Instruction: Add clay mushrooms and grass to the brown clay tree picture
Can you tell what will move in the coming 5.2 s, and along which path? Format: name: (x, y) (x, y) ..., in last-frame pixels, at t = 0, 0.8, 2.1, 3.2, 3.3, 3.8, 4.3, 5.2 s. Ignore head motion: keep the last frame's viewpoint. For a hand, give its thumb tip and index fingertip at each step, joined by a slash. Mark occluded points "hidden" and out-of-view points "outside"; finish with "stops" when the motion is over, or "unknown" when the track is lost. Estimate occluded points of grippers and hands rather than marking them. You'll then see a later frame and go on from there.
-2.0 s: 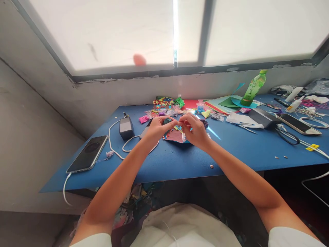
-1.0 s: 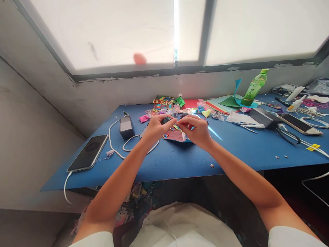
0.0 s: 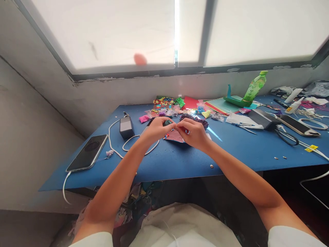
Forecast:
left hand: (180, 127)/(176, 129) (178, 116)/(173, 122) (184, 121)/(178, 124) (181, 118)/(175, 124) (181, 118)/(175, 124) (179, 115)/(172, 123) (181, 119)/(177, 123) (170, 112)/(168, 124)
right hand: (176, 126)/(174, 130) (169, 130)/(179, 136) (177, 121)/(179, 123) (180, 119)/(181, 123) (180, 119)/(181, 122) (171, 136)/(166, 133) (178, 121)/(176, 122) (182, 120)/(176, 114)

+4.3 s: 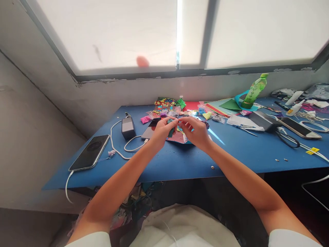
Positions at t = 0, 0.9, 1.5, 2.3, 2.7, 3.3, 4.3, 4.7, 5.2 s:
teal clay lump: (170, 123) (166, 128) (165, 128) (171, 120) (163, 122) (177, 137) (175, 136) (176, 140) (165, 139)
brown clay tree picture: (181, 134) (181, 134) (181, 134) (181, 134) (181, 134) (188, 135) (185, 128) stops
clear plastic box: (188, 139) (188, 139) (193, 137) (197, 136) (192, 129) (201, 132) (205, 125) stops
left hand: (183, 120)/(178, 124) (172, 113)/(170, 125) (170, 108)/(165, 124) (179, 113)/(172, 123) (172, 117)/(165, 125) (181, 130)/(181, 140) (180, 133)/(182, 130) (183, 135)/(183, 141) (176, 134)/(172, 141)
right hand: (180, 122)/(178, 123) (184, 121)/(178, 116) (176, 133)/(186, 142) (217, 144)/(216, 148) (192, 141)/(191, 129) (202, 147)/(195, 141) (179, 134)/(173, 133) (180, 136)/(178, 138) (185, 125)/(187, 131)

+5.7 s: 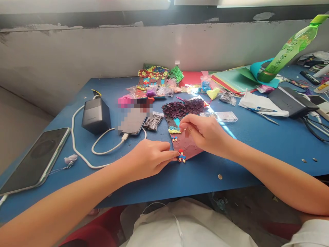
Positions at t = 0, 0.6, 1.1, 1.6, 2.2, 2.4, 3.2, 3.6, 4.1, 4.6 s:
left hand: (174, 156)/(177, 155) (168, 152)/(171, 153) (167, 148)/(168, 150) (171, 139)/(172, 142) (168, 141)/(165, 155) (159, 132)/(159, 146) (166, 139)/(170, 148) (169, 151)/(169, 153) (167, 152)/(168, 153) (163, 154)/(170, 153)
right hand: (184, 124)/(185, 133) (178, 134)/(181, 139) (178, 132)/(177, 138) (173, 142)/(178, 151) (178, 145)/(172, 150) (184, 136)/(186, 146) (182, 129)/(179, 135) (180, 133)/(192, 141) (175, 138)/(186, 144) (182, 163)/(174, 146)

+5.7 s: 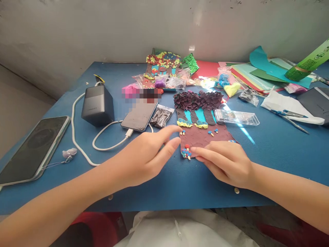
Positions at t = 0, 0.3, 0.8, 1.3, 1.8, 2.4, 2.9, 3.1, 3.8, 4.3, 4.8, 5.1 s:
small teal clay piece: hidden hidden hidden hidden hidden (200, 158) (187, 153) stops
left hand: (178, 142)/(184, 137) (180, 141)/(190, 142) (179, 144)/(185, 151) (179, 152)/(177, 158) (174, 152)/(184, 147) (174, 152)/(184, 146) (174, 151)/(184, 146) (174, 151)/(184, 145) (174, 152)/(184, 145) (173, 151)/(184, 146) (176, 152)/(179, 155) (175, 151)/(178, 156)
right hand: (201, 159)/(191, 153) (193, 174)/(189, 163) (196, 153)/(196, 165) (212, 130)/(207, 138) (199, 155)/(201, 162) (197, 156)/(209, 167) (196, 165)/(190, 152) (198, 167)/(190, 154) (192, 177)/(189, 156) (198, 174)/(190, 156) (194, 157)/(192, 153) (189, 157)/(190, 154)

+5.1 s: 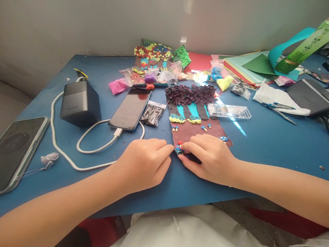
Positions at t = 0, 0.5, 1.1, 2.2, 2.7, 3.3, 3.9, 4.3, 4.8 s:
small teal clay piece: hidden hidden hidden hidden (194, 149) (191, 166) (195, 177) (195, 179) (189, 164)
left hand: (166, 150)/(170, 154) (183, 159)/(192, 153) (167, 138)/(171, 141) (170, 148)/(175, 143) (170, 148)/(175, 142) (177, 160)/(183, 157) (184, 178)/(188, 176) (182, 186)/(186, 180) (176, 179)/(186, 177)
right hand: (181, 155)/(182, 151) (185, 171)/(180, 171) (202, 141)/(204, 145) (193, 145)/(206, 154) (189, 149)/(208, 153) (186, 166)/(192, 153) (184, 178)/(195, 162) (186, 184)/(196, 164) (192, 172)/(191, 174)

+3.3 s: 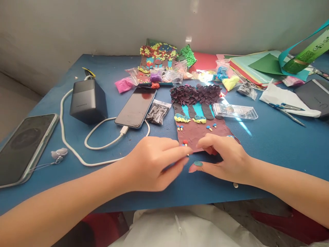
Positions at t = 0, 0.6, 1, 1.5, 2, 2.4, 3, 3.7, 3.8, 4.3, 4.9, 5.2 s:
teal clay lump: hidden hidden hidden hidden hidden hidden hidden hidden hidden hidden (186, 173) (173, 158)
small teal clay piece: (198, 164) (201, 175) (202, 177) (195, 162) (190, 151) stops
left hand: (184, 158)/(189, 155) (191, 176)/(194, 174) (189, 183)/(192, 178) (182, 176)/(193, 175) (179, 170)/(180, 164) (186, 172)/(185, 161) (186, 170)/(188, 158) (184, 167)/(186, 157) (184, 167)/(186, 158) (185, 169)/(195, 165) (185, 168)/(193, 173) (188, 159)/(190, 154)
right hand: (192, 164)/(199, 151) (190, 176)/(202, 160) (193, 182)/(202, 162) (199, 171)/(197, 172) (193, 150)/(192, 153) (191, 152)/(189, 155) (194, 152)/(189, 151) (193, 149)/(190, 152) (194, 149)/(189, 152) (203, 155)/(199, 154) (202, 175)/(198, 178) (233, 159)/(231, 167)

